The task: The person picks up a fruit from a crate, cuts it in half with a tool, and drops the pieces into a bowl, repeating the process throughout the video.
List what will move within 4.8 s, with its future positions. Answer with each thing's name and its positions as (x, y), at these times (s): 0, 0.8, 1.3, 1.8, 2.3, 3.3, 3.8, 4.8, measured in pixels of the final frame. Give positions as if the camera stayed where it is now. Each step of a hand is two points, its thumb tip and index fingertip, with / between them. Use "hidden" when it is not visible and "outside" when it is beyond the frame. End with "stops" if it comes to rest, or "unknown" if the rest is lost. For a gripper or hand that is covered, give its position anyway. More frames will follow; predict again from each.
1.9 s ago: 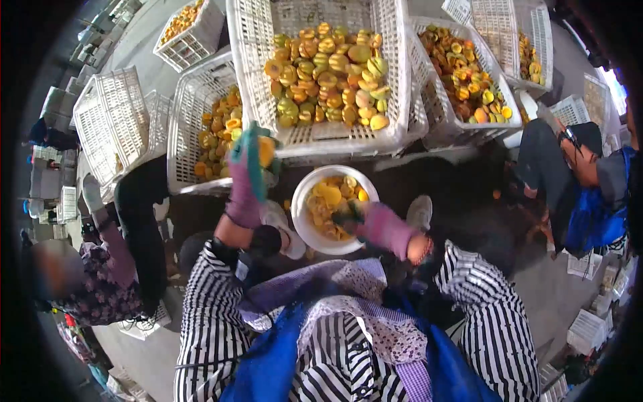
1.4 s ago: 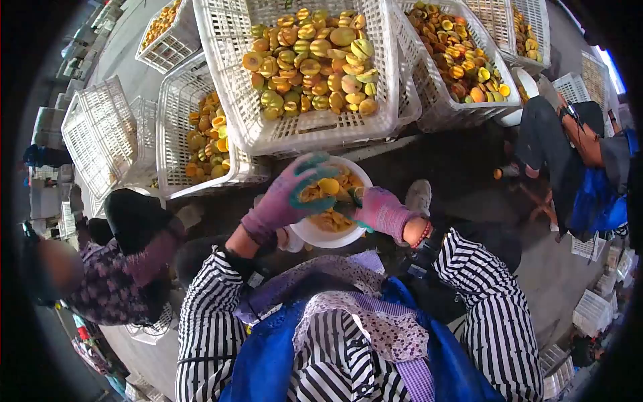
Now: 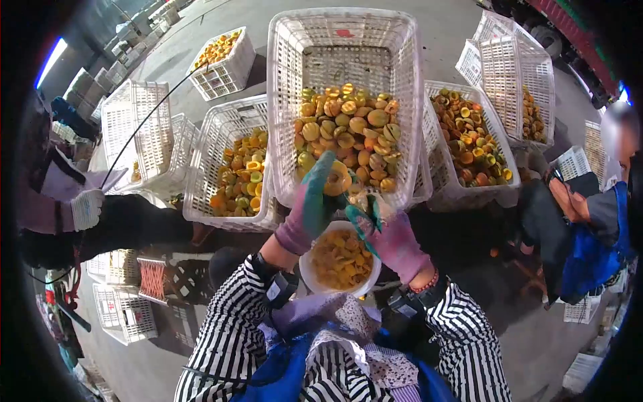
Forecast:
metal pitting tool: (359, 201) (357, 210) (361, 225) (366, 214) (363, 229) (356, 253) (348, 261) (360, 252)
yellow peach half: (336, 179) (351, 191) (355, 213) (363, 209) (358, 228) (353, 241) (350, 245) hidden
left hand: (331, 172)/(339, 166) (343, 184)/(355, 176) (354, 212)/(356, 191) (360, 209)/(364, 182) (356, 220)/(360, 210) (337, 217)/(362, 230) (349, 232)/(356, 229) (311, 142)/(311, 128)
right hand: (355, 218)/(358, 204) (352, 230)/(343, 223) (358, 250)/(350, 243) (363, 250)/(356, 251) (363, 258)/(355, 261) (358, 270)/(355, 284) (351, 271)/(348, 291) (355, 263)/(369, 257)

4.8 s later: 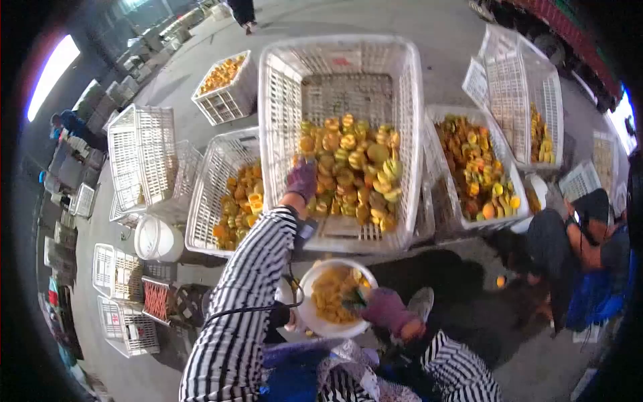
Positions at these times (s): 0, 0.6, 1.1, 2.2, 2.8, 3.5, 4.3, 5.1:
metal pitting tool: (354, 295) (351, 280) (365, 203) (338, 199) (334, 211) (332, 223) (330, 288) (349, 289)
yellow peach half: hidden (302, 180) (343, 197) (316, 189) (323, 198) (323, 207) (326, 280) hidden
left hand: (309, 178)/(310, 164) (301, 167)/(306, 170) (324, 188)/(349, 188) (299, 166)/(332, 172) (302, 177)/(336, 183) (320, 195)/(323, 184) (331, 262)/(339, 278) (242, 173)/(237, 170)
right hand: (348, 308)/(364, 300) (350, 294)/(360, 277) (339, 220)/(365, 204) (338, 219)/(352, 201) (332, 230)/(349, 220) (327, 243)/(344, 233) (336, 302)/(326, 301) (350, 305)/(355, 293)

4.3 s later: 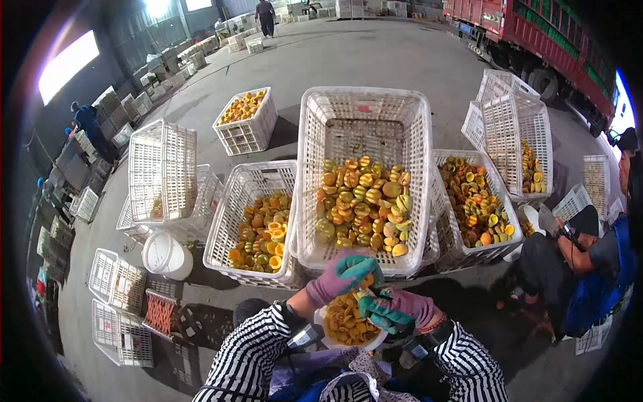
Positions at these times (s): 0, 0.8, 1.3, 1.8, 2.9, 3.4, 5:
metal pitting tool: (363, 292) (369, 304) (370, 284) (382, 241) (378, 237) (381, 249) (363, 311)
yellow peach half: hidden hidden hidden (366, 206) (377, 222) (380, 229) hidden
left hand: (372, 263)/(375, 279) (282, 196)/(276, 194) (351, 247)/(347, 238) (348, 200)/(367, 199) (383, 233)/(378, 211) (371, 226)/(380, 218) (278, 218)/(279, 211)
right hand: (370, 303)/(358, 306) (370, 317)/(374, 308) (371, 296)/(376, 279) (381, 260)/(388, 247) (371, 257)/(371, 253) (372, 270)/(372, 262) (362, 323)/(369, 318)

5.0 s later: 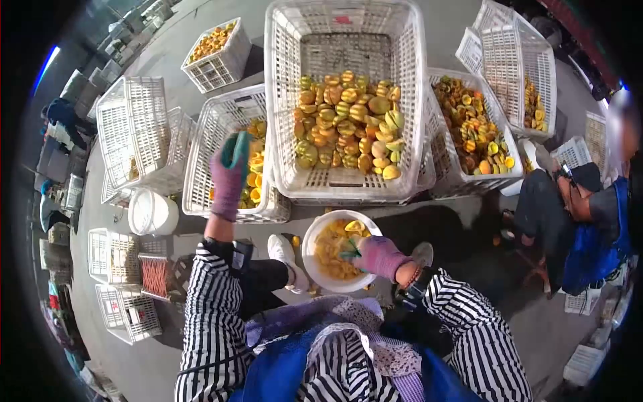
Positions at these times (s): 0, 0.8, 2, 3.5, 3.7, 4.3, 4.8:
metal pitting tool: (353, 244) (367, 206) (344, 163) (351, 246) (361, 247) (373, 216) (385, 162)
yellow peach half: hidden hidden (330, 151) hidden (246, 140) hidden hidden
left hand: (244, 146)/(245, 137) (329, 122)/(316, 117) (307, 126)/(343, 138) (295, 151)/(302, 136) (238, 128)/(244, 126) (340, 165)/(331, 160) (362, 121)/(385, 128)
right hand: (351, 260)/(359, 252) (365, 225)/(372, 213) (342, 183)/(354, 167) (354, 262)/(359, 249) (357, 261)/(367, 246) (372, 229)/(379, 211) (380, 184)/(394, 173)

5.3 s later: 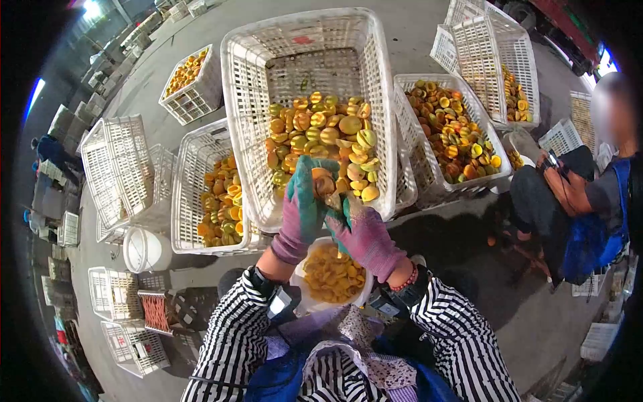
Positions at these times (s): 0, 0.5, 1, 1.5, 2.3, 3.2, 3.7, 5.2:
metal pitting tool: (330, 196) (324, 225) (341, 272) (342, 246) (338, 216) (324, 233) (317, 265) (348, 211)
yellow peach half: (321, 181) (316, 205) hidden hidden hidden hidden hidden hidden
yellow peach half: hidden hidden hidden hidden (329, 205) (315, 217) (310, 253) hidden
left hand: (326, 186)/(328, 161) (330, 207)/(324, 184) (219, 171)/(217, 166) (297, 158)/(284, 156) (307, 177)/(342, 194) (302, 207)/(324, 206) (307, 238)/(326, 248) (329, 191)/(344, 187)
right hand: (328, 220)/(341, 203) (327, 244)/(316, 245) (343, 286)/(353, 271) (343, 262)/(347, 239) (334, 237)/(348, 224) (323, 250)/(313, 253) (327, 278)/(325, 289) (348, 235)/(365, 214)

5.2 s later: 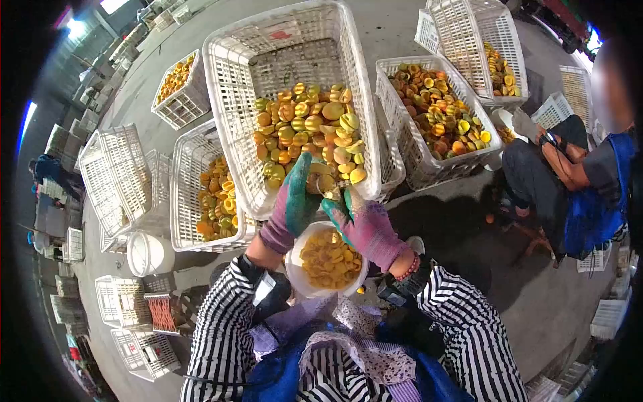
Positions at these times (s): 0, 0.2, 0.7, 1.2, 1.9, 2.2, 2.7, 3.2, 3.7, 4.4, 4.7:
metal pitting tool: (330, 188) (323, 188) (306, 199) (301, 251) (311, 267) (324, 262) (323, 232) (320, 189) (314, 184) (308, 191) (305, 212)
yellow peach half: (320, 179) (315, 181) (299, 187) (302, 238) (248, 216) hidden hidden hidden hidden hidden hidden
yellow peach half: hidden hidden hidden hidden hidden hidden hidden (302, 164) (301, 173) (296, 179) (294, 197)
left hand: (307, 169)/(324, 164) (288, 167)/(319, 165) (286, 182)/(302, 173) (305, 236)/(312, 230) (235, 203)/(250, 200) (233, 186)/(224, 178) (268, 175)/(266, 166) (304, 178)/(299, 151) (274, 150)/(308, 159) (267, 158)/(304, 170) (269, 166)/(305, 192)
right hand: (330, 211)/(347, 189) (321, 211)/(338, 189) (301, 219)/(300, 209) (310, 259)/(298, 261) (317, 278)/(321, 271) (324, 276)/(335, 260) (327, 253)/(335, 220) (318, 214)/(331, 192) (312, 204)/(327, 188) (316, 222)/(305, 204) (312, 225)/(299, 227)

